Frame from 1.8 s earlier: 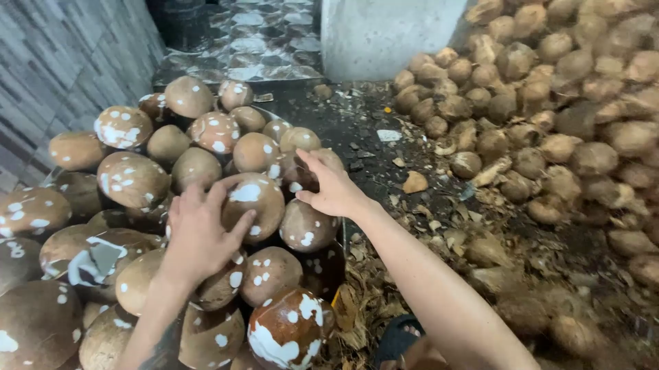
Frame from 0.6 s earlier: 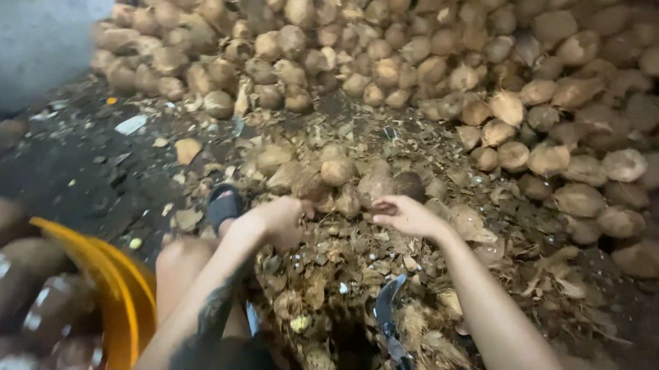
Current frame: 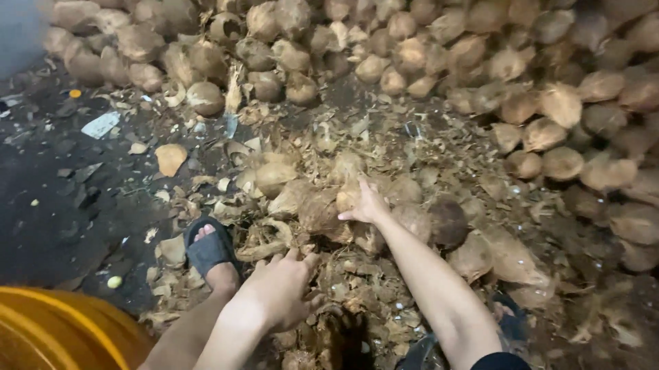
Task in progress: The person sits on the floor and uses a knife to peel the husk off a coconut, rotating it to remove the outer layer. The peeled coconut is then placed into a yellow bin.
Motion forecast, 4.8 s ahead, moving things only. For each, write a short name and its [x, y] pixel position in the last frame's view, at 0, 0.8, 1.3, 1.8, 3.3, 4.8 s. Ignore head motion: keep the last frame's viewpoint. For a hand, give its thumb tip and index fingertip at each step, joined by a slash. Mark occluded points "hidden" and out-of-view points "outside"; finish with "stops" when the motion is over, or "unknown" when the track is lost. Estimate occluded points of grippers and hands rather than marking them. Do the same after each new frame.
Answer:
brown fibrous coconut: [352, 198] [448, 339] outside outside outside [435, 361]
left hand: [319, 302]/[317, 255] [421, 301]/[425, 282] outside/[445, 349] outside/[435, 337] [444, 364]/[443, 329] [436, 316]/[424, 301]
right hand: [336, 218]/[359, 174] [446, 363]/[435, 342] outside [447, 329]/[449, 343] outside [424, 356]/[428, 358]

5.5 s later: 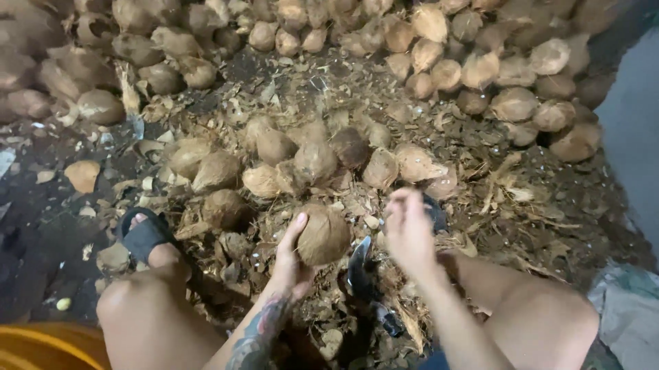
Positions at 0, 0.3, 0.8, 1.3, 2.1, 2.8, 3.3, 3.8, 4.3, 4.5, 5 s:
brown fibrous coconut: [321, 235] [325, 238] [335, 248] [330, 250] [334, 262] [340, 264] [335, 261] [323, 240] [335, 242] [337, 248] [341, 275]
left hand: [306, 207]/[320, 207] [313, 218]/[310, 229] [334, 227]/[324, 226] [319, 236]/[322, 218] [338, 267]/[346, 228] [325, 266]/[354, 224] [328, 263]/[344, 227] [312, 214]/[307, 218] [341, 224]/[319, 226] [349, 243]/[326, 217] [351, 303]/[346, 253]
right hand: [393, 211]/[391, 201] [326, 254]/[328, 257] [337, 244]/[342, 213] [371, 233]/[367, 227] [362, 257]/[363, 273] [414, 221]/[410, 232] [399, 228]/[397, 234] [354, 254]/[345, 254] [359, 233]/[360, 239] [409, 213]/[412, 216] [362, 257]/[359, 262]

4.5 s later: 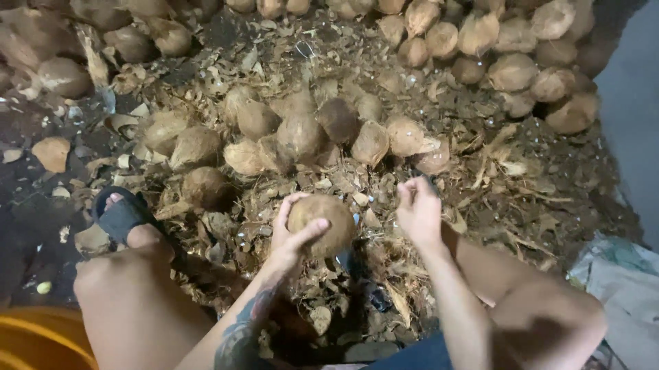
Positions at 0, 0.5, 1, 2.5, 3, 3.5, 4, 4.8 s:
brown fibrous coconut: [321, 226] [326, 254] [261, 244] [233, 266] [237, 270] [240, 267] [237, 269] [243, 269]
curved dark knife: [358, 272] [358, 272] [358, 272] [353, 272] [301, 311] [296, 301] [309, 293] [295, 320]
left hand: [333, 221]/[310, 193] [336, 282]/[332, 231] [227, 209]/[264, 207] [207, 247]/[236, 245] [216, 249]/[240, 246] [219, 247]/[237, 244] [198, 253]/[237, 231] [218, 249]/[238, 246]
right hand: [399, 188]/[402, 191] [350, 234]/[347, 240] [390, 243]/[395, 234] [307, 359]/[320, 354] [299, 357]/[300, 360] [302, 358]/[303, 356] [314, 329]/[315, 331] [292, 361]/[296, 366]

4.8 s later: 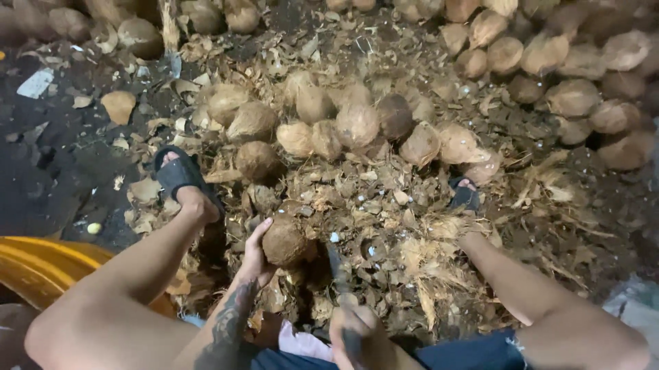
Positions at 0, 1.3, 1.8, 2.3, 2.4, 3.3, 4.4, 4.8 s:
curved dark knife: [342, 293] [323, 278] [345, 280] [330, 284] [336, 282] [367, 335] [325, 279] [379, 270]
left hand: [267, 218]/[282, 219] [279, 228]/[291, 220] [266, 219]/[288, 221] [275, 228]/[284, 216] [265, 225]/[284, 214] [271, 222]/[285, 221] stops
right hand: [331, 332]/[334, 338] [337, 331]/[339, 332] [339, 316]/[341, 311] [335, 320]/[338, 318] [342, 321]/[342, 319] [344, 334]/[346, 333] [339, 315]/[345, 319] [343, 321]/[338, 329]

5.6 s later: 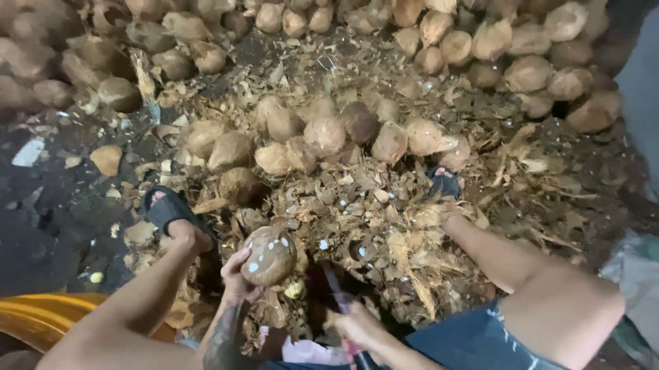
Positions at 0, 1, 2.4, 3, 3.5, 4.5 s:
brown fibrous coconut: [268, 256] [285, 257] [270, 252] [277, 253] [275, 250] [273, 256]
curved dark knife: [338, 293] [391, 311] [345, 293] [343, 295] [329, 285] [353, 321]
left hand: [247, 251]/[265, 232] [271, 235]/[272, 236] [243, 237]/[268, 236] [256, 241]/[272, 233] [258, 236]/[272, 231] [253, 235]/[275, 237]
right hand: [335, 326]/[337, 327] [333, 323]/[335, 326] [349, 331]/[345, 321] [342, 322]/[342, 309] [346, 322]/[343, 322] [327, 321]/[333, 317]

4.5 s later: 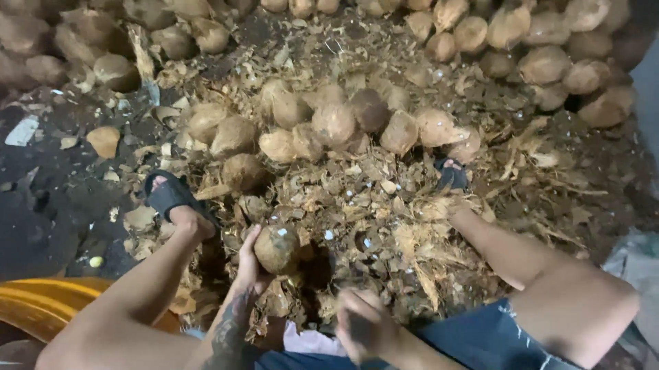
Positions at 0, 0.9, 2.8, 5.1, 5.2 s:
curved dark knife: [358, 319] [325, 284] [313, 276] [324, 285] [334, 268]
left hand: [258, 225]/[279, 228] [246, 226]/[271, 224] [254, 227]/[271, 225] [254, 223]/[273, 221] [231, 232]/[273, 214]
right hand: [332, 316]/[338, 313] [340, 338]/[347, 339] [343, 330]/[343, 314] [335, 321]/[335, 321] [339, 313]/[344, 313]

